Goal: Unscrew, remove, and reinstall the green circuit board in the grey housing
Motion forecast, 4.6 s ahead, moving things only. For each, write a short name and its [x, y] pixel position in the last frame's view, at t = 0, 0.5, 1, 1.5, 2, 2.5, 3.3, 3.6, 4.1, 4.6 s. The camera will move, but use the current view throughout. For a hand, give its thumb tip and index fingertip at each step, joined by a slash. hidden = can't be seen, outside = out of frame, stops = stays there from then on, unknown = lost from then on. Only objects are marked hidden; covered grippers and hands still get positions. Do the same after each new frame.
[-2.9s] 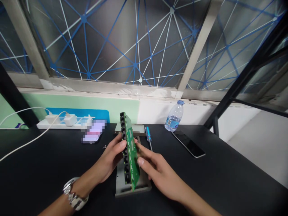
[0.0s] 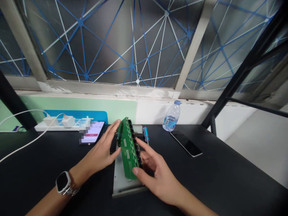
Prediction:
green circuit board: [129, 149] [133, 146] [125, 156] [122, 152] [130, 151] [133, 147] [122, 154] [122, 153] [124, 154] [126, 154]
left hand: [119, 146]/[120, 122] [118, 142]/[124, 138] [122, 135]/[122, 142] [130, 144]/[129, 151] [128, 141]/[132, 147] [122, 135]/[123, 139] [119, 135]/[126, 131] [118, 136]/[121, 127] [122, 136]/[122, 127] [127, 140]/[127, 130]
right hand: [134, 170]/[136, 138] [147, 149]/[141, 134] [132, 187]/[134, 144] [118, 197]/[130, 138] [131, 177]/[135, 138] [142, 161]/[140, 139] [130, 192]/[128, 155] [130, 192]/[127, 156] [125, 193]/[125, 159] [125, 186]/[122, 160]

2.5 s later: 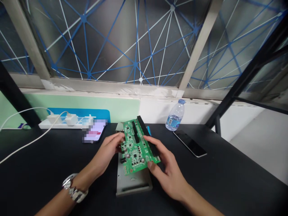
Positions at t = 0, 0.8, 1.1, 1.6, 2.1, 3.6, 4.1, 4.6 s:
green circuit board: [137, 146] [127, 154] [126, 153] [128, 153] [130, 153] [136, 152] [132, 153] [136, 150]
left hand: [125, 134]/[127, 138] [124, 134]/[130, 130] [122, 135]/[124, 126] [126, 135]/[126, 126] [132, 139]/[131, 129] [128, 144]/[127, 126] [131, 150]/[132, 132] [134, 147]/[133, 133]
right hand: [147, 160]/[144, 138] [136, 192]/[132, 155] [135, 192]/[131, 155] [130, 193]/[129, 158] [130, 186]/[127, 160] [151, 146]/[147, 139] [143, 170]/[141, 145] [143, 166]/[141, 148]

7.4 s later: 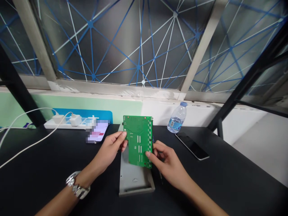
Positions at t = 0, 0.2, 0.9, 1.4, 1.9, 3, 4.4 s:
green circuit board: [139, 141] [140, 139] [135, 153] [143, 155] [141, 151] [131, 153] [131, 150]
left hand: [127, 133]/[125, 144] [120, 128]/[127, 141] [129, 137]/[129, 138] [141, 157]/[142, 137] [130, 142]/[135, 137] [130, 140]/[139, 143] [136, 143]/[132, 130]
right hand: [147, 153]/[151, 159] [149, 150]/[151, 155] [150, 150]/[155, 128] [146, 151]/[149, 131] [156, 158]/[152, 130] [134, 194]/[137, 151] [137, 188]/[136, 188]

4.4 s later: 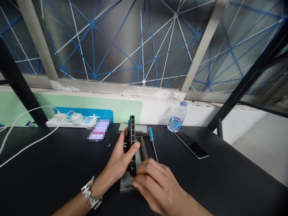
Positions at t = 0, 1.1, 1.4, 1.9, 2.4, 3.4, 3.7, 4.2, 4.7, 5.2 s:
green circuit board: [132, 148] [128, 153] [129, 154] [136, 151] [137, 147] [138, 153] [135, 150] [141, 157] [147, 158] [145, 153]
left hand: [137, 141]/[133, 128] [122, 139]/[138, 139] [122, 138]/[139, 139] [136, 139]/[137, 131] [141, 141]/[137, 128] [136, 146]/[142, 135] [131, 140]/[137, 131] [141, 150]/[138, 131] [138, 143]/[138, 131] [133, 138]/[132, 150]
right hand: [138, 183]/[137, 184] [138, 186]/[134, 175] [136, 186]/[134, 175] [147, 184]/[144, 142] [142, 169]/[142, 143] [142, 160]/[137, 143] [142, 166]/[142, 139] [146, 153]/[146, 157] [148, 153]/[147, 151] [154, 146]/[147, 147]

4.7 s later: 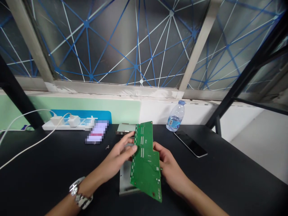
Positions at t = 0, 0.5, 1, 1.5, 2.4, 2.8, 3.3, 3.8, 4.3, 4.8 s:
green circuit board: [145, 160] [143, 155] [141, 148] [140, 148] [144, 156] [138, 149] [140, 142] [131, 153] [143, 164] [142, 157]
left hand: [136, 145]/[136, 132] [131, 139]/[130, 152] [122, 131]/[132, 141] [132, 143]/[133, 141] [142, 154]/[137, 139] [142, 154]/[135, 132] [124, 135]/[129, 125] [124, 134]/[135, 131] [143, 163]/[142, 137] [136, 153]/[140, 137]
right hand: [145, 155]/[145, 153] [151, 148]/[145, 148] [152, 149]/[148, 149] [150, 151]/[151, 148] [145, 154]/[144, 160] [149, 163]/[145, 152] [141, 162]/[144, 159] [144, 153]/[141, 149] [142, 157]/[144, 152] [145, 153]/[143, 147]

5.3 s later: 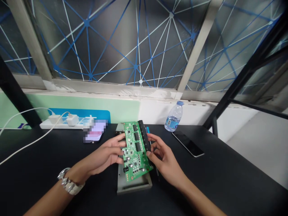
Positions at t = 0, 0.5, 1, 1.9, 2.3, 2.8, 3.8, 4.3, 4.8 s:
green circuit board: [136, 150] [132, 152] [131, 155] [132, 154] [129, 150] [135, 150] [134, 154] [128, 160] [128, 163]
left hand: [126, 153]/[134, 133] [125, 134]/[137, 133] [129, 139]/[134, 134] [131, 136]/[135, 133] [124, 132]/[131, 126] [129, 148]/[135, 131] [126, 141]/[128, 127] [123, 140]/[122, 130] [124, 144]/[124, 137]
right hand: [147, 151]/[147, 136] [135, 189]/[140, 138] [128, 210]/[135, 145] [136, 178]/[141, 159] [141, 154]/[142, 142] [141, 152]/[137, 144] [139, 152]/[141, 151] [138, 150]/[144, 154] [137, 153]/[143, 157]

